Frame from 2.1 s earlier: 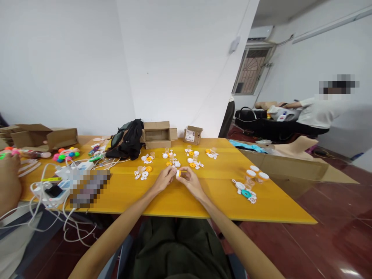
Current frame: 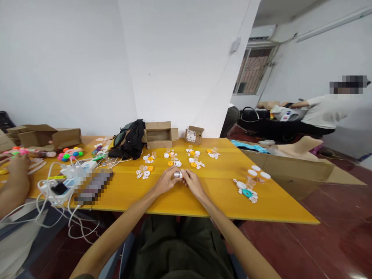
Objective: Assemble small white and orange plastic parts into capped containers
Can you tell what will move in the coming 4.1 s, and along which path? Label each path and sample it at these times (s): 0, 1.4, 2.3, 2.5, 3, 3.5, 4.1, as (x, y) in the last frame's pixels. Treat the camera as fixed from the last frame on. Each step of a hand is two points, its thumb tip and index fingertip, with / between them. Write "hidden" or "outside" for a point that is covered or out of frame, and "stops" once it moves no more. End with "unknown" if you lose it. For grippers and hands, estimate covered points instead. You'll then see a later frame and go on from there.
clear container with white and orange cap: (178, 174) (178, 174) (178, 173) (177, 174) hidden hidden (240, 170)
left hand: (181, 178)/(182, 177) (181, 175)/(180, 175) (181, 175)/(180, 174) (182, 178)/(181, 173) (179, 175)/(177, 167) (171, 169)/(170, 166) (170, 171)/(172, 165)
right hand: (181, 170)/(181, 179) (180, 171)/(180, 176) (181, 171)/(180, 175) (180, 172)/(179, 177) (219, 161)/(218, 159) (219, 161)/(216, 159) (188, 161)/(188, 157)

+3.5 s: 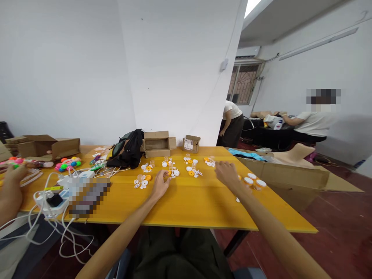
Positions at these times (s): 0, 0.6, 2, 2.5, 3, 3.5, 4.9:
orange plastic disc: (191, 174) (191, 174) (191, 174) (191, 174) (189, 190) hidden (187, 187)
white round cap: (189, 169) hidden hidden hidden hidden hidden (184, 180)
clear plastic cup: (194, 167) hidden (189, 179) (190, 175) stops
bunch of small white plastic parts: (198, 174) (193, 172) (193, 186) (194, 186) (194, 185) hidden (194, 181)
left hand: (169, 178)/(169, 175) (169, 180)/(170, 174) (182, 189)/(188, 187) (185, 192)/(190, 189) (185, 193)/(192, 191) (184, 191)/(186, 193) (183, 191)/(189, 189)
right hand: (217, 169)/(214, 167) (186, 170)/(186, 166) (186, 177)/(183, 175) (194, 172)/(190, 171) (194, 186)/(192, 186) (188, 186)/(182, 187) (196, 186)/(195, 184)

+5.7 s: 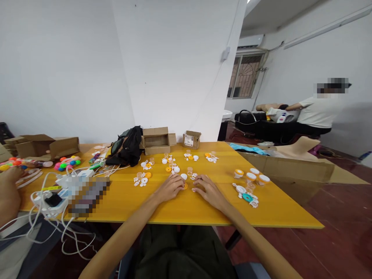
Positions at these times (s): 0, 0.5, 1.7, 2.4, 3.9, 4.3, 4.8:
orange plastic disc: (184, 186) (182, 183) (168, 171) (168, 170) (169, 183) stops
left hand: (183, 187)/(185, 191) (181, 182)/(180, 185) (172, 173)/(167, 170) (171, 172)/(167, 172) (171, 188)/(171, 181) (171, 183)/(170, 184) (170, 180)/(170, 184)
right hand: (194, 188)/(192, 188) (193, 188)/(192, 190) (167, 185)/(167, 187) (174, 174)/(171, 175) (185, 172)/(183, 174) (189, 172)/(186, 175) (191, 179)/(192, 182)

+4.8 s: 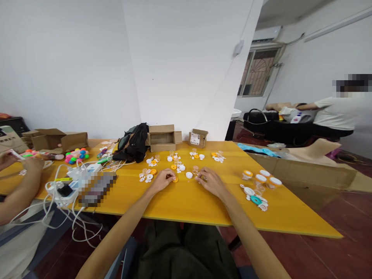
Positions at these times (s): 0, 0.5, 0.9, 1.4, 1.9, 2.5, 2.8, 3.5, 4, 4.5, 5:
right hand: (197, 178)/(197, 180) (198, 180)/(198, 182) (195, 179)/(194, 183) (178, 172)/(177, 176) (178, 177)/(175, 181) (178, 178)/(175, 182) (180, 177)/(175, 181) (180, 177)/(177, 181) (179, 176)/(176, 181) (179, 176)/(175, 180) (182, 174)/(176, 178)

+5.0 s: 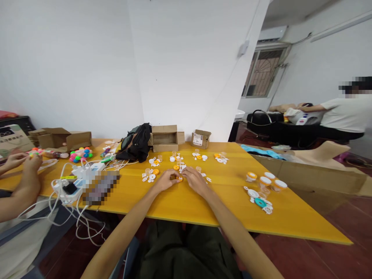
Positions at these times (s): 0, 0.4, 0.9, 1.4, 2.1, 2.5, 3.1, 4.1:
right hand: (184, 175)/(179, 178) (202, 174)/(197, 177) (205, 181)/(203, 183) (207, 179)/(204, 183) (204, 180)/(201, 184) (204, 181)/(201, 185) (193, 180)/(192, 183) (181, 178)/(181, 181)

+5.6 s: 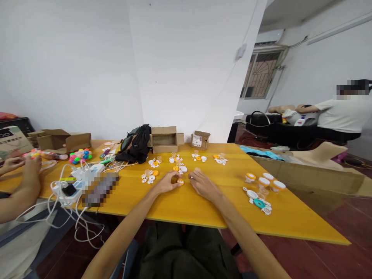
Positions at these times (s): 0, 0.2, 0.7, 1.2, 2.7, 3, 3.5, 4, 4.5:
right hand: (191, 181)/(186, 185) (186, 179)/(183, 184) (183, 181)/(180, 185) (186, 183)/(179, 183) (182, 180)/(180, 183) (182, 181)/(180, 183) (184, 178)/(181, 181) (200, 172)/(198, 175) (200, 175)/(197, 176)

